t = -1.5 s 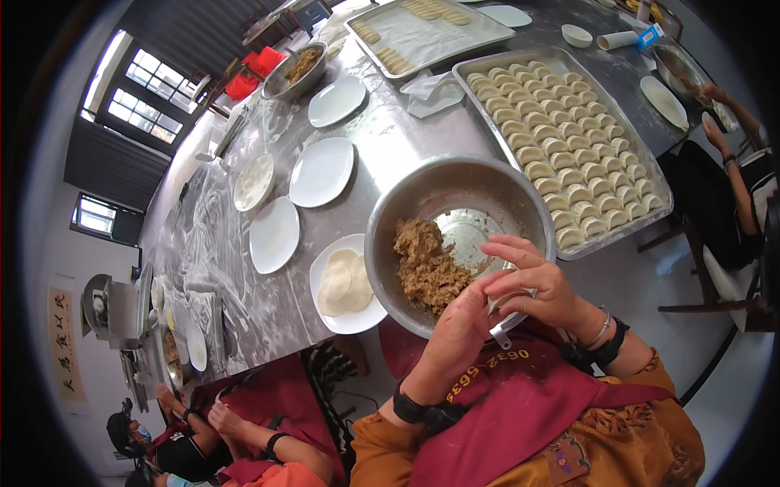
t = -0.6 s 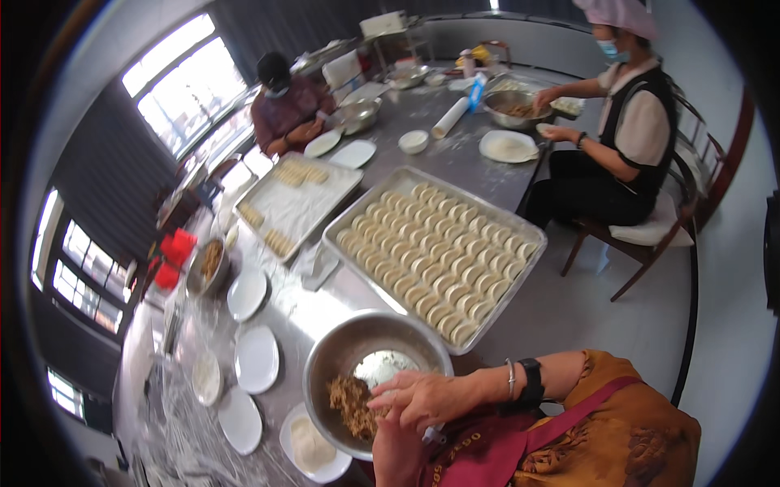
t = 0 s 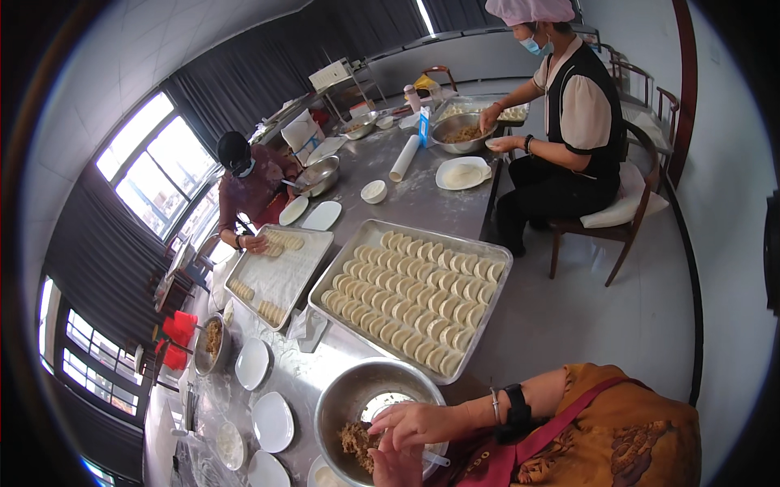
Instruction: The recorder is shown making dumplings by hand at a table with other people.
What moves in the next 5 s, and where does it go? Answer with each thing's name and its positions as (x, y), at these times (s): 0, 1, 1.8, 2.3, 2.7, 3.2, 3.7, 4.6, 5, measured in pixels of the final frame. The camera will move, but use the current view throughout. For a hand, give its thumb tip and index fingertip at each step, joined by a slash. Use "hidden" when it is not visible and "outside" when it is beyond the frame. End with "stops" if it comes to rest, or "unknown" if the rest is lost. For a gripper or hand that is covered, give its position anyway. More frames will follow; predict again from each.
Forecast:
hand-folded white dumpling: hidden hidden (420, 424) (425, 430) (435, 418) (438, 416) (445, 416) (440, 419) (440, 423)
left hand: (365, 454)/(385, 428) (366, 445)/(391, 415) (383, 436)/(411, 412) (397, 427)/(424, 403) (387, 427)/(417, 396) (400, 421)/(432, 392) (398, 424)/(426, 394) (397, 425)/(428, 398) (402, 422)/(434, 397)
right hand: (405, 449)/(399, 449) (405, 426)/(386, 418) (422, 425)/(407, 411) (436, 427)/(420, 424) (446, 426)/(417, 406) (445, 416)/(439, 415) (451, 424)/(429, 408) (451, 423)/(432, 415) (448, 418)/(440, 418)

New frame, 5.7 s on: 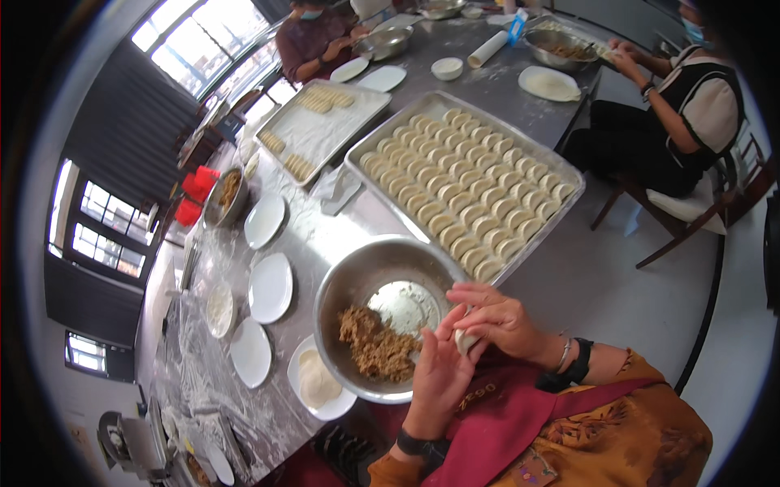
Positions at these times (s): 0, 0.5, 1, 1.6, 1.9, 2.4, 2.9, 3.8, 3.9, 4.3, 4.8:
hand-folded white dumpling: (466, 337) (467, 325) (461, 115) (439, 119) (438, 121) (441, 118) (443, 115) hidden hidden hidden hidden
flat metal filling spatula: (448, 383) (448, 383) (448, 383) (448, 383) (448, 383) (448, 383) (448, 383) (420, 364) (421, 363) (414, 373) (415, 369)
round dumpling wrapper: (316, 384) (316, 384) (316, 384) (316, 384) (316, 384) (316, 384) (316, 384) (316, 384) (316, 384) (329, 373) (326, 374)
left hand: (418, 329)/(464, 307) (410, 320)/(446, 293) (310, 415)/(313, 393) (325, 439)/(313, 420) (324, 429)/(320, 414) (328, 423)/(327, 408) (325, 422)/(326, 405) (324, 400)/(311, 394) (322, 391)/(308, 385) (312, 368)/(309, 367) (306, 371)/(305, 370)
right hand: (471, 333)/(459, 323) (472, 333)/(454, 318) (461, 118)/(457, 115) (442, 115)/(435, 116) (441, 117)/(435, 117) (443, 114)/(439, 115) (444, 107)/(438, 108) (476, 365)/(460, 361) (474, 369)/(459, 362) (452, 360)/(441, 360) (455, 361)/(442, 361)

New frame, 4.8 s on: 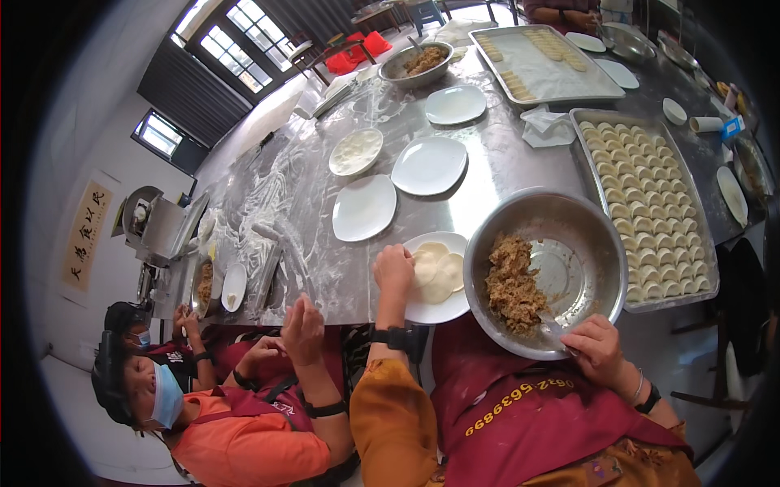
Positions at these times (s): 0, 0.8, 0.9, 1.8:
flat metal filling spatula: (553, 331) (555, 329) (553, 330) (536, 326)
left hand: (408, 259)/(407, 258) (414, 254)/(408, 254) (411, 257)/(405, 256) (367, 266)/(368, 268)
right hand: (570, 347)/(567, 340) (567, 342)/(569, 333) (567, 345)/(570, 336) (547, 356)/(551, 345)

